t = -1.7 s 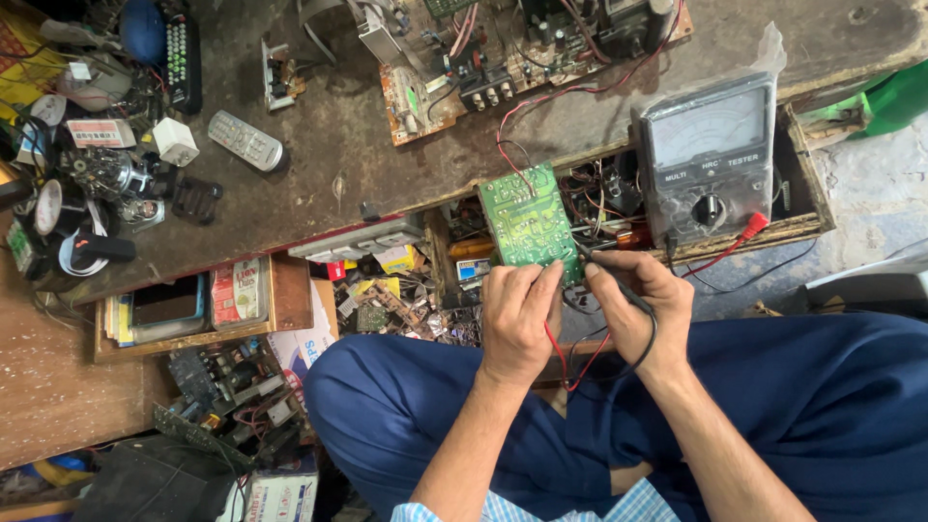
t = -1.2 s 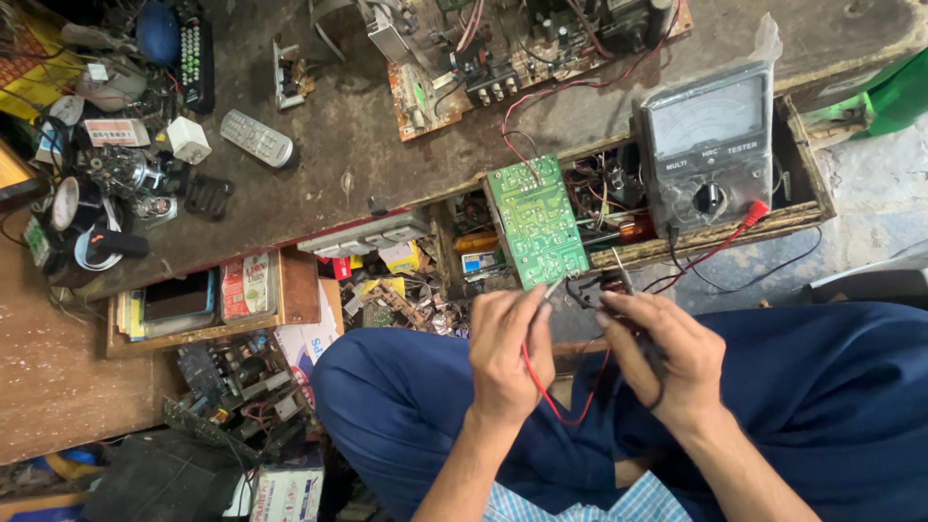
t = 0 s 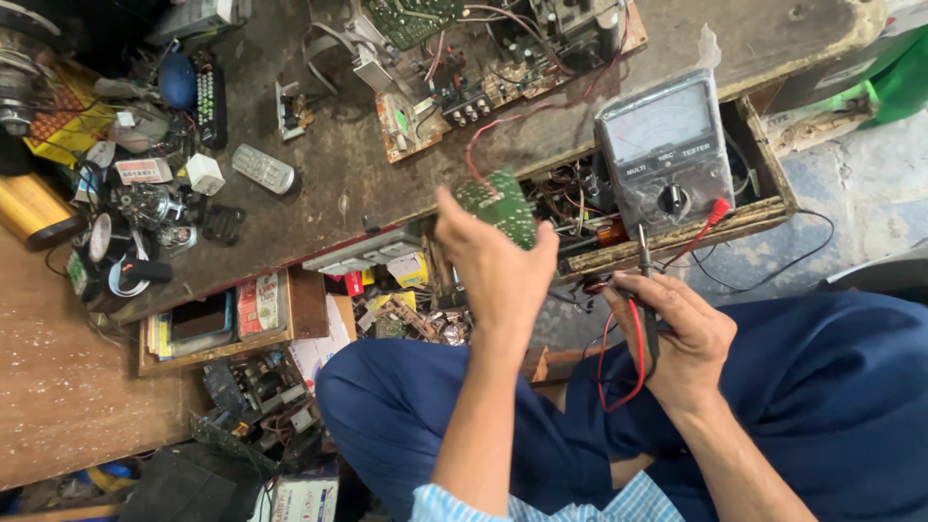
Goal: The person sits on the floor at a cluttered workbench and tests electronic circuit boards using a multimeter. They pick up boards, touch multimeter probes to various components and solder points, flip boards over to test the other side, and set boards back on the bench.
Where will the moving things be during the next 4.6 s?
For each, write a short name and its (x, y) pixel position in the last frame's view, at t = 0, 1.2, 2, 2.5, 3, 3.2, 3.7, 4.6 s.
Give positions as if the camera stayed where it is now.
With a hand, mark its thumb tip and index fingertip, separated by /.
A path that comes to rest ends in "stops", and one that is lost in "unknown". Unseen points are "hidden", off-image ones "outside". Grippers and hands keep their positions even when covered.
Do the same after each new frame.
small green and tan circuit board: (500, 210) (513, 233) (511, 232) (507, 228) (492, 229) (496, 223) (547, 229) (527, 227)
multimeter probe with black lead: (647, 294) (636, 296) (634, 297) (631, 296) (626, 298) (623, 298) (625, 296) (631, 293)
left hand: (543, 221)/(436, 191) (484, 247)/(479, 205) (474, 251)/(451, 228) (493, 241)/(465, 218) (478, 243)/(471, 235) (487, 235)/(476, 233) (556, 239)/(505, 212) (514, 223)/(508, 222)
right hand: (610, 298)/(625, 272) (603, 299)/(611, 278) (602, 299)/(609, 283) (598, 298)/(607, 281) (594, 303)/(602, 284) (591, 303)/(599, 284) (591, 306)/(600, 284) (598, 300)/(606, 282)

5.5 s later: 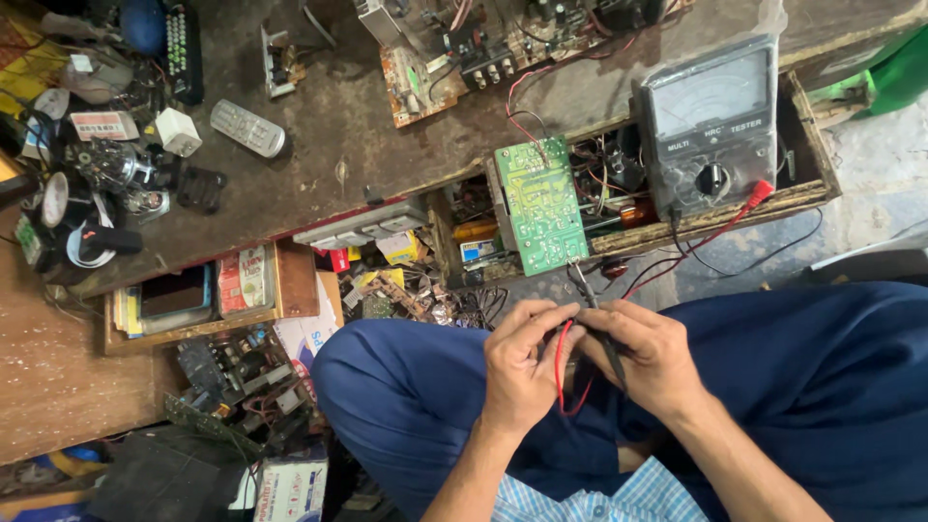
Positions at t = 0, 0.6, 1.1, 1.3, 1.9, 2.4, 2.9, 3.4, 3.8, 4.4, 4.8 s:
multimeter probe with red lead: (576, 313) (518, 272) (530, 265) (533, 263) (527, 283) (585, 313) (605, 296) (612, 297) (627, 286) stops
multimeter probe with black lead: (599, 326) (605, 300) (614, 303) (613, 305) (645, 330) (634, 311) (647, 306) (648, 305) (671, 303) (675, 302) (662, 298)
left hand: (576, 326)/(570, 305) (526, 274)/(523, 258) (543, 266)/(539, 246) (547, 263)/(542, 243) (544, 286)/(541, 264) (570, 333)/(576, 311) (554, 271)/(539, 255) (555, 264)/(547, 258) (569, 265)/(563, 265) (570, 271)/(580, 275) (572, 272)/(583, 269)
right hand: (584, 335)/(585, 309) (594, 299)/(599, 281) (600, 296)/(601, 282) (603, 299)/(602, 284) (616, 309)/(605, 285) (589, 337)/(586, 302) (596, 300)/(604, 285) (597, 298)/(603, 283) (613, 296)/(627, 285) (621, 290)/(632, 275) (612, 289)/(618, 276)

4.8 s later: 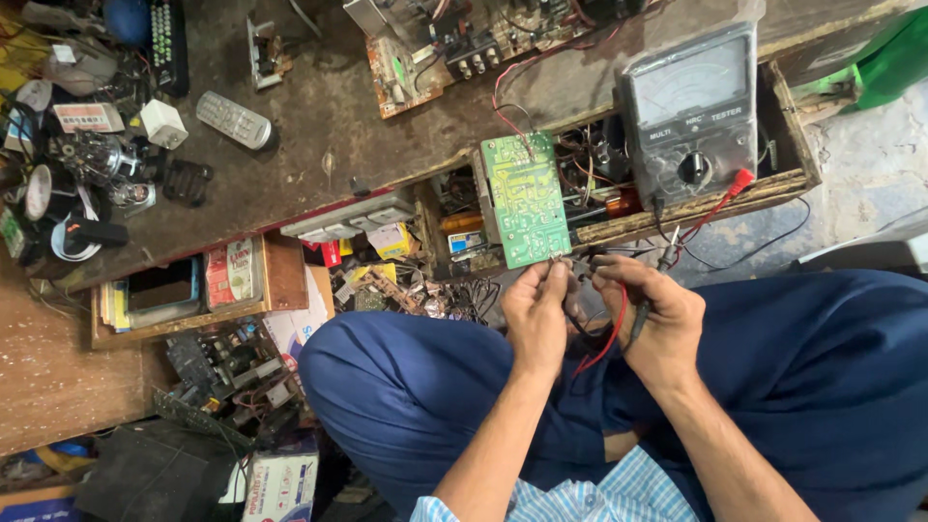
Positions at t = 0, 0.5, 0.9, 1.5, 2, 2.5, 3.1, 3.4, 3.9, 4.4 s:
multimeter probe with red lead: (613, 280) (609, 277) (607, 276) (595, 287) (616, 278) (611, 278) (588, 297) (526, 264) (518, 263) (532, 269)
multimeter probe with black lead: (650, 291) (647, 296) (642, 295) (627, 307) (649, 296) (654, 304) (647, 307) (641, 318) (608, 300) (603, 307)
left hand: (562, 266)/(573, 264) (562, 266)/(562, 264) (560, 266)/(560, 264) (557, 266)/(562, 267) (558, 262)/(567, 265) (554, 281)/(532, 267) (567, 299)/(571, 276) (538, 267)/(526, 248) (525, 263)/(520, 248) (536, 267)/(539, 256)
right hand: (601, 282)/(606, 270) (595, 281)/(607, 265) (590, 281)/(603, 268) (585, 285)/(596, 273) (600, 278)/(613, 269) (597, 286)/(620, 268) (589, 313)/(608, 283) (609, 307)/(601, 278) (590, 293)/(604, 280) (581, 298)/(594, 284)

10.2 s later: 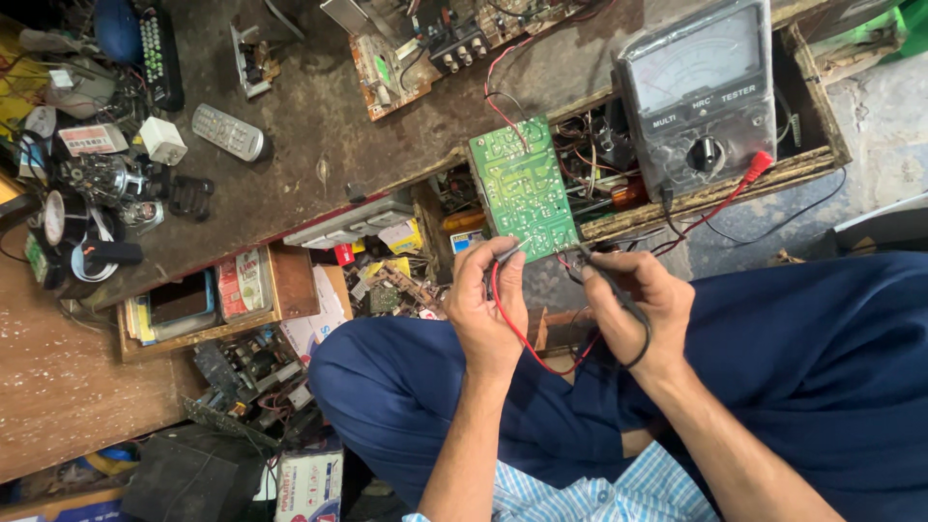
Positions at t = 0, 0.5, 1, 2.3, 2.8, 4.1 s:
small green and tan circuit board: (523, 190) (523, 190) (521, 191) (481, 208) (499, 203) (476, 221)
multimeter probe with red lead: (508, 254) (514, 255) (516, 268) (458, 277) (463, 274) (435, 269)
multimeter probe with black lead: (609, 280) (609, 282) (598, 264) (564, 277) (590, 268) (560, 263)
left hand: (518, 255)/(506, 245) (525, 255)/(511, 246) (528, 268)/(514, 259) (454, 280)/(460, 267) (474, 273)/(476, 267) (447, 268)/(446, 260)
right hand: (586, 273)/(595, 261) (596, 274)/(604, 265) (582, 267)/(583, 247) (529, 291)/(547, 269) (546, 266)/(574, 267) (524, 268)/(547, 251)

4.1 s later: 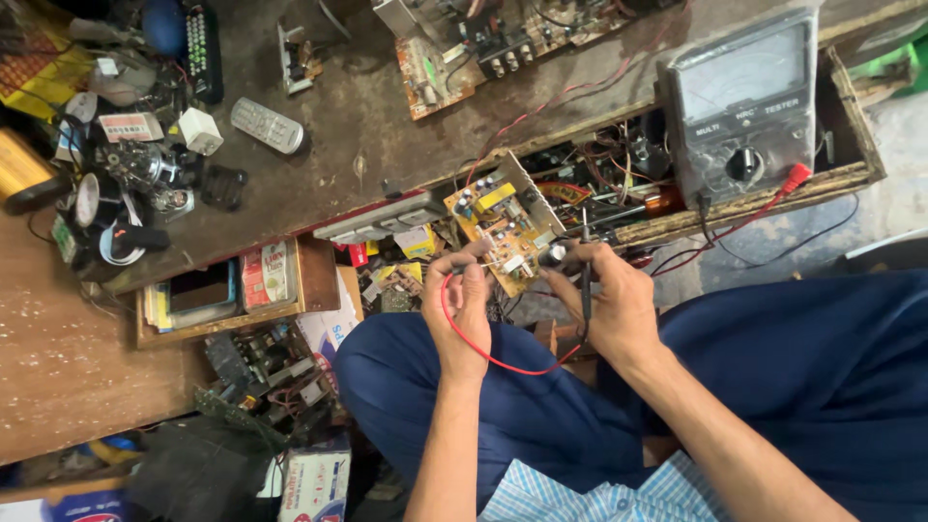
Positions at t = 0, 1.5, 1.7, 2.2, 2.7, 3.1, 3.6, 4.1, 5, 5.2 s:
small green and tan circuit board: (508, 223) (561, 219) (575, 184) (579, 187) (556, 212) (560, 217) (555, 221) (561, 198) (550, 185) (551, 187)
multimeter probe with red lead: (463, 270) (515, 307) (530, 267) (545, 256) (568, 293) (517, 255) (495, 187) (476, 183) (526, 216) (516, 220)
multimeter probe with black lead: (586, 270) (666, 271) (663, 255) (655, 253) (654, 233) (659, 216) (612, 196) (631, 209) (634, 217) (669, 247)
left hand: (474, 269)/(473, 262) (532, 311)/(522, 294) (546, 267)/(537, 256) (562, 257)/(552, 246) (585, 295)/(565, 283) (534, 255)/(530, 245) (508, 183)/(505, 175) (491, 182)/(484, 170) (541, 216)/(529, 206) (529, 218)/(521, 205)
right hand: (549, 274)/(573, 257) (609, 278)/(647, 271) (607, 248)/(642, 246) (618, 248)/(636, 245) (622, 237)/(636, 228) (616, 243)/(640, 220) (582, 200)/(596, 167) (611, 180)/(610, 168) (609, 200)/(620, 178) (647, 237)/(648, 216)

